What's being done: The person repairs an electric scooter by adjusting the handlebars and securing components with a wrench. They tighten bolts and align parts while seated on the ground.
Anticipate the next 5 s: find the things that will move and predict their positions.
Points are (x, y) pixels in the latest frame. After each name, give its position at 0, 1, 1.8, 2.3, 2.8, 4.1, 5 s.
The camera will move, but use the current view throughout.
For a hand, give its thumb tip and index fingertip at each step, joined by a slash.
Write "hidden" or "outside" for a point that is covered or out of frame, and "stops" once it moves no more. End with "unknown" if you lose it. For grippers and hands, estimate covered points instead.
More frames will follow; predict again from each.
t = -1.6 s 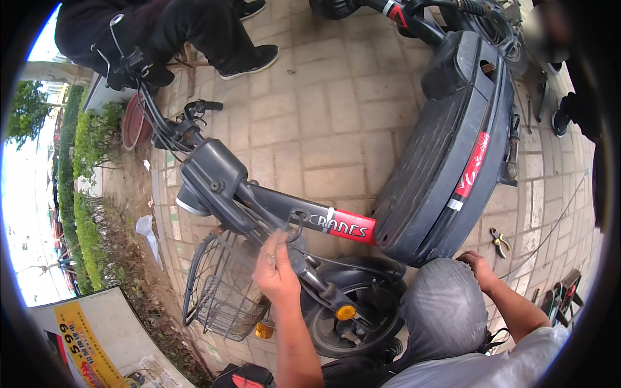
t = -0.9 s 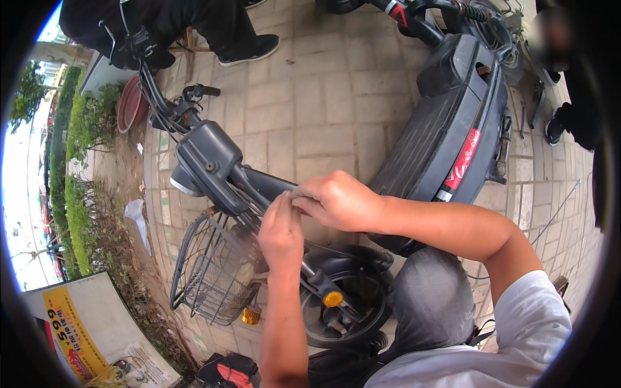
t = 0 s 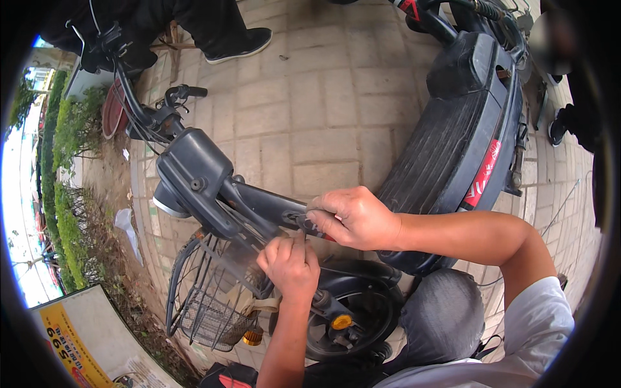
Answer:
left hand: (307, 244)/(301, 234) (309, 243)/(302, 233) (310, 239)/(301, 230) (296, 227)/(286, 222) (278, 209)/(280, 208) (272, 201)/(276, 204) (287, 202)/(286, 201)
right hand: (314, 218)/(314, 213) (339, 223)/(335, 215) (325, 230)/(324, 224) (290, 243)/(285, 237) (467, 267)/(472, 256) (459, 282)/(457, 275) (456, 265)/(453, 260)

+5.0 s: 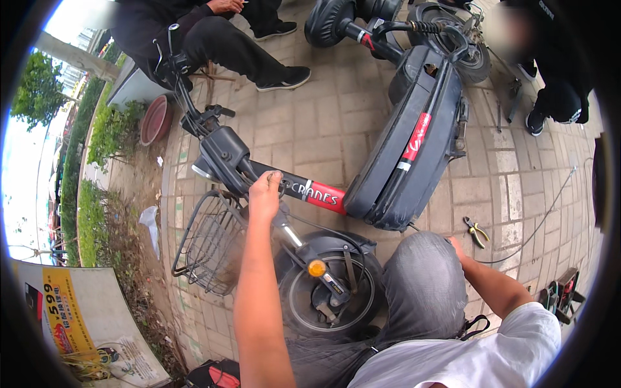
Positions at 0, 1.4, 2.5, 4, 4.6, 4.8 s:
long black brake cable with metal ends: (340, 236) (337, 236) (332, 235) (325, 233) (367, 192) (360, 181)
left hand: (277, 173)/(278, 177) (264, 171)/(271, 179) (238, 158)/(247, 167) (207, 195)/(204, 185) (279, 351)/(282, 349) (296, 368)/(298, 367)
right hand: (435, 249)/(433, 246) (435, 257)/(432, 253) (418, 245)/(416, 240) (445, 247)/(448, 247) (462, 221)/(463, 218) (456, 216)/(458, 214)

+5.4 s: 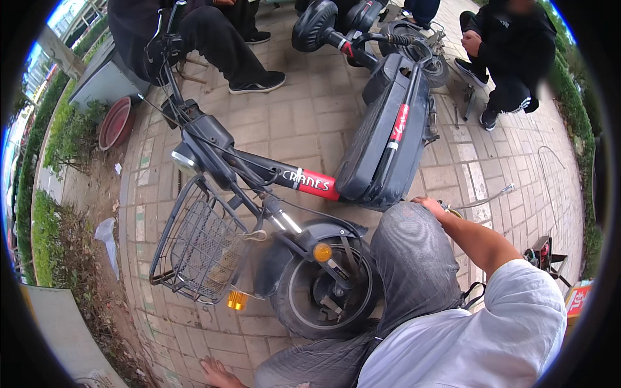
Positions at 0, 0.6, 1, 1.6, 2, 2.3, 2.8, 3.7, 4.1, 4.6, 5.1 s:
long black brake cable with metal ends: (315, 211) (298, 208) (267, 186) (122, 70) (215, 249) (242, 289) (319, 213) (327, 158) (309, 191) (317, 166) (318, 179)
left hand: (203, 363)/(206, 359) (300, 294)/(293, 286) (290, 302)/(284, 295) outside (94, 324)/(112, 331) (124, 275)/(131, 277) (164, 192)/(172, 189) (180, 134)/(190, 141) (193, 132)/(196, 144) (193, 133)/(196, 146) (187, 135)/(191, 143)
right hand: (412, 212)/(410, 208) (217, 157)/(228, 152) (181, 106)/(188, 119) (77, 50)/(86, 70) (188, 341)/(217, 333) (193, 343)/(214, 341) (214, 232)/(228, 236) (259, 194)/(264, 197) (249, 186)/(255, 189) (251, 190)/(257, 192) (249, 186)/(254, 187)

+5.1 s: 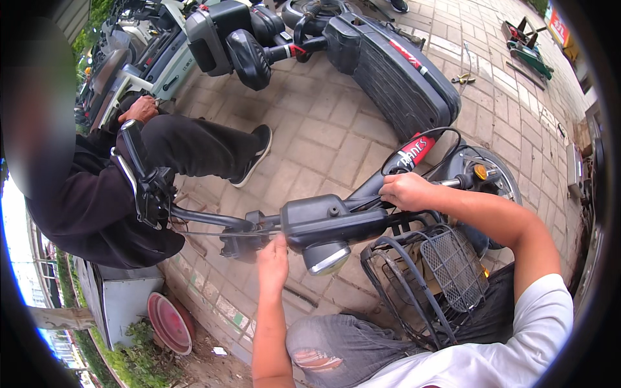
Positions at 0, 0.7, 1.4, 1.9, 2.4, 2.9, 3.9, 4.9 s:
long black brake cable with metal ends: (427, 131) (430, 132) (386, 96) (385, 98) (413, 129) (414, 140) (429, 124) (421, 142)
left hand: (280, 235)/(285, 240) (282, 225)/(299, 245) (280, 224)/(299, 240) (280, 221)/(301, 239) (276, 218)/(301, 241) (279, 216)/(302, 241) (278, 219)/(298, 233) (280, 219)/(302, 233)
right hand: (386, 200)/(388, 198) (390, 200)/(389, 197) (389, 203)/(393, 199) (374, 203)/(374, 201) (375, 207)/(375, 203) (375, 206)/(374, 201) (397, 194)/(398, 190) (385, 200)/(386, 196)

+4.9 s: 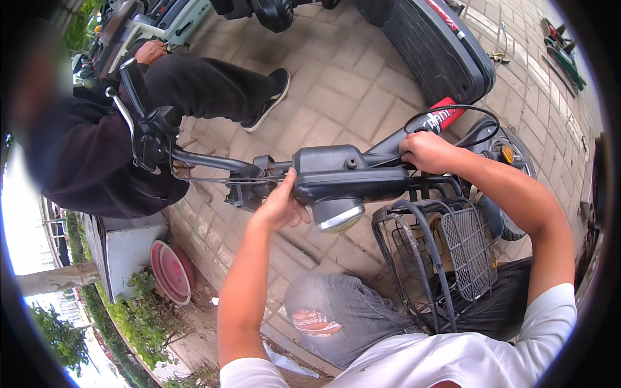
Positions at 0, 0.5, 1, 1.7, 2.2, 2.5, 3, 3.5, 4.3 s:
long black brake cable with metal ends: (451, 107) (456, 107) (444, 74) (447, 94) (446, 115) (435, 103) (440, 115) (454, 149) (445, 151)
left hand: (290, 168)/(313, 185) (296, 168)/(318, 184) (296, 170)/(315, 186) (292, 174)/(310, 183) (292, 170)/(310, 180) (288, 169)/(309, 187) (288, 167)/(310, 193) (289, 165)/(309, 197) (276, 172)/(288, 194)
right hand: (406, 161)/(406, 157) (411, 164)/(407, 160) (415, 162)/(412, 159) (401, 169)/(397, 166) (389, 171)/(384, 165) (376, 170)/(377, 161) (428, 171)/(429, 165) (436, 169)/(436, 164) (433, 167)/(433, 163)

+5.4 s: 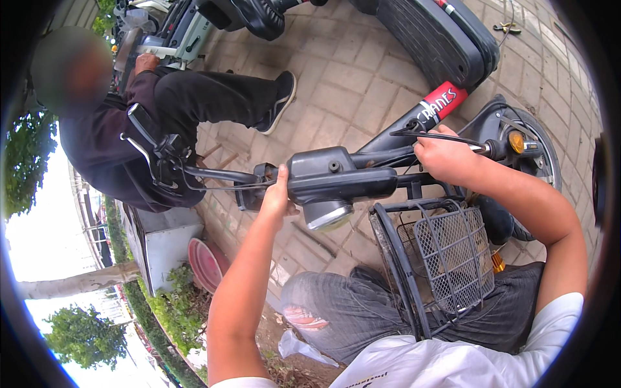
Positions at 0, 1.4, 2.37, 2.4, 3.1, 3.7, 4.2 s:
long black brake cable with metal ends: (439, 137) (466, 112) (473, 108) (473, 109) (451, 130) (440, 136) (439, 140)
left hand: (281, 164)/(297, 189) (287, 238)/(277, 244) unknown
right hand: (427, 159)/(427, 156) (450, 153)/(448, 151) (450, 160)/(448, 154) (452, 160)/(449, 154) (423, 168)/(419, 160) (409, 168)/(408, 163) (407, 166)/(409, 161)

